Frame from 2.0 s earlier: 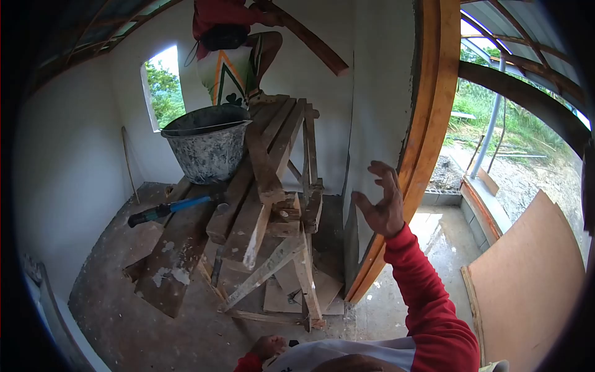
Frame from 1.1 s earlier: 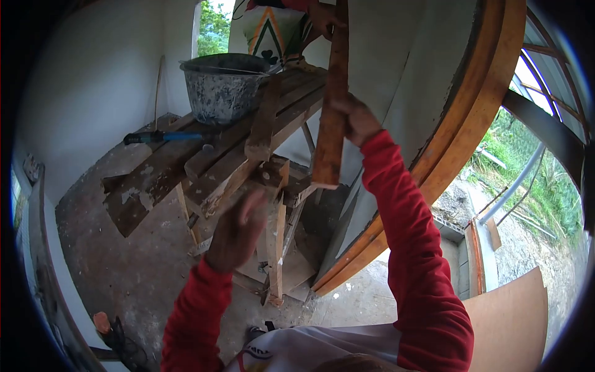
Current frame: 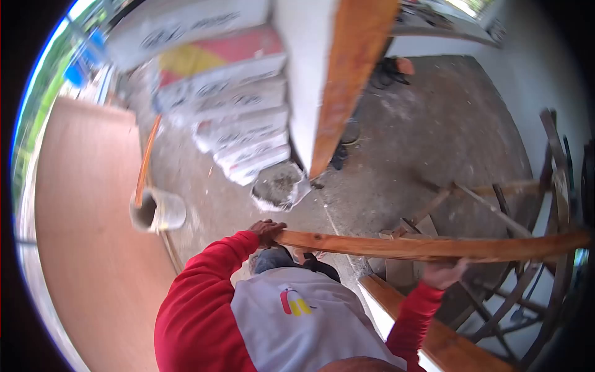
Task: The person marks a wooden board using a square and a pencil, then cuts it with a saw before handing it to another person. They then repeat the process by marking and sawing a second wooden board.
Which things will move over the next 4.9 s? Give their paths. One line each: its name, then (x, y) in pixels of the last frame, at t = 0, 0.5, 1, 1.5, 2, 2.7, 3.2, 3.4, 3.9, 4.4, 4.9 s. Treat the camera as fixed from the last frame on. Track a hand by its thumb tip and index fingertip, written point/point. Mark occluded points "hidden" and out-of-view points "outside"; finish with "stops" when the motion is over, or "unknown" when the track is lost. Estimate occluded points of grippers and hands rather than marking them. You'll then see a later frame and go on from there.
reddish wooden board: (428, 248) (183, 270) (68, 265) (104, 225) (131, 225) (134, 216) (138, 225) stops
metal try square: hidden hidden hidden hidden hidden (43, 88) outside outside outside hidden (70, 210)
left hand: (275, 248)/(285, 227) (195, 280)/(193, 272) (83, 310)/(74, 311) (122, 263)/(118, 260) (143, 232)/(139, 233) (154, 247)/(151, 246) (162, 241)/(163, 239) (170, 250)/(169, 247) (165, 233)/(165, 230) (160, 257)/(159, 254) unknown
right hand: (467, 260)/(464, 240) (186, 288)/(185, 269) (91, 268)/(87, 258) (116, 244)/(111, 247) (186, 206)/(190, 194) (63, 120)/(57, 113) outside outside outside unknown

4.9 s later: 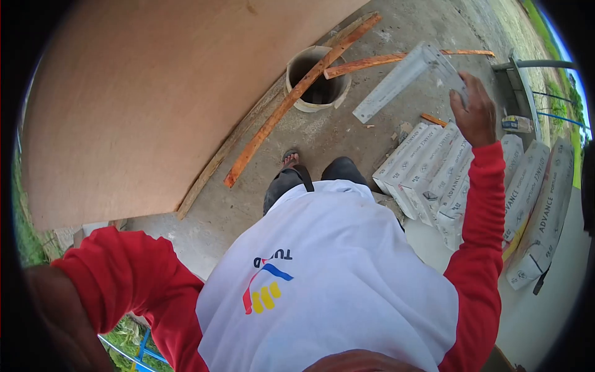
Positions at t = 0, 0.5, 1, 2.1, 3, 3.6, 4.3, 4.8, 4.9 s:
metal try square: (412, 67) (267, 108) (265, 126) (267, 129) (255, 108) (247, 110) (260, 123) stops
yellow pencil: hidden (198, 170) (284, 141) (265, 135) (287, 168) (284, 163) (260, 144) (251, 130) (252, 128)
right hand: (456, 90)/(460, 72) (283, 93)/(276, 84) (276, 111)/(264, 104) (280, 119)/(257, 119) (264, 99)/(256, 91) (271, 100)/(259, 97) (271, 118)/(262, 121) stops

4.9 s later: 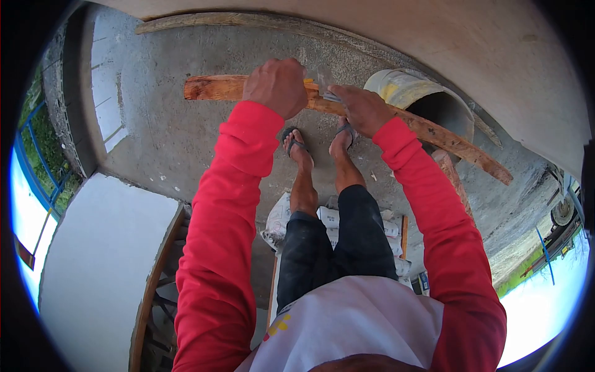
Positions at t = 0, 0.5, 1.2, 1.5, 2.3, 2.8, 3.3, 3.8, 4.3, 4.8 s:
metal try square: (329, 94) (328, 92) (423, 138) (443, 219) outside outside hidden hidden hidden hidden
hand saw with dark handle: hidden hidden hidden hidden outside outside outside (237, 366) (290, 245) (301, 226)
left hand: (295, 80)/(298, 75) (315, 67)/(311, 65) unknown
right hand: (345, 103)/(331, 86) (346, 110)/(334, 87) (424, 176)/(430, 150) (419, 250)/(441, 231) outside outside outside outside/(365, 369) (385, 298)/(387, 295) (392, 337)/(394, 335)

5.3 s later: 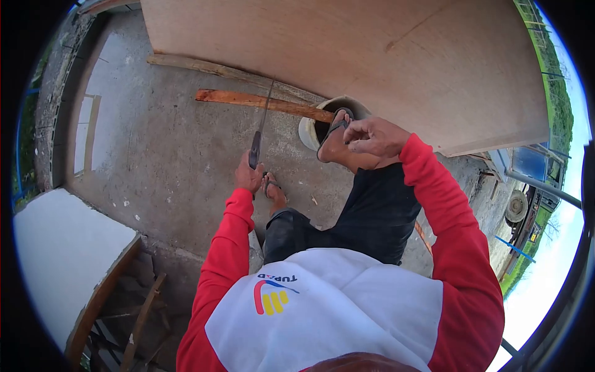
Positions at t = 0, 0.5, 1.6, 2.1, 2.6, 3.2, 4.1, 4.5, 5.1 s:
reddish wooden board: (307, 111) (291, 113) (293, 112) (296, 114) (295, 113) (310, 116) (303, 116) (290, 112) (288, 112)
hand saw with dark handle: (260, 128) (262, 116) (270, 106) (268, 122) (268, 135) (271, 114) (270, 99) (273, 103) (267, 113)
left hand: (260, 164)/(250, 150) (264, 161)/(253, 147) (267, 143)/(258, 134) (270, 168)/(263, 156) (274, 182)/(264, 169) (270, 149)/(260, 139) (273, 142)/(262, 130) (276, 149)/(264, 139) (271, 164)/(260, 150)
right hand: (352, 147)/(349, 141) (278, 101)/(283, 103) (274, 101)/(281, 106) (279, 115)/(281, 105) (278, 115)/(281, 106) (297, 119)/(306, 105) (302, 119)/(310, 106) (279, 112)/(283, 100) (278, 110)/(281, 101)

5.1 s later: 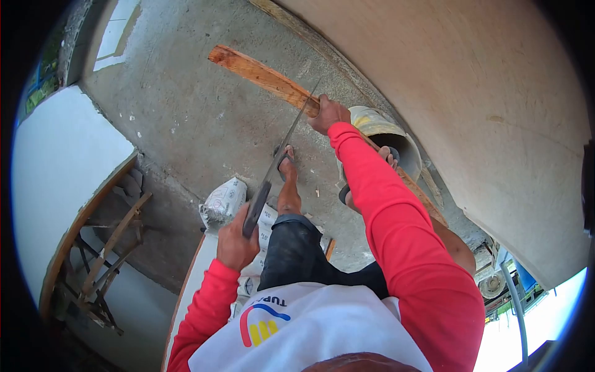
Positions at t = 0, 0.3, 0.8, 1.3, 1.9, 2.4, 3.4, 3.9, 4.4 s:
hand saw with dark handle: (276, 158) (311, 97) (306, 104) (301, 111) (311, 97) (310, 95) (310, 99) stops
left hand: (255, 226)/(249, 202) (290, 141)/(287, 123) (286, 150)/(282, 135) (281, 156)/(278, 140) (291, 147)/(289, 131) (292, 145)/(288, 128) (287, 146)/(286, 133) (290, 143)/(289, 129) (286, 149)/(282, 135)

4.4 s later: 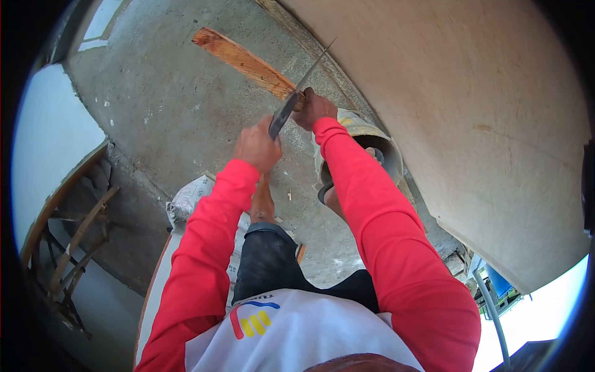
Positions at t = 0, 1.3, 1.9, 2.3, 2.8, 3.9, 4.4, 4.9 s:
hand saw with dark handle: (297, 91) (268, 129) (295, 89) (272, 123) (268, 129) (297, 87) stops
left hand: (267, 141)/(265, 125) (238, 190)/(236, 169) (271, 138)/(269, 120) (243, 177)/(243, 157) (239, 188)/(237, 168) (271, 136)/(270, 119) stops

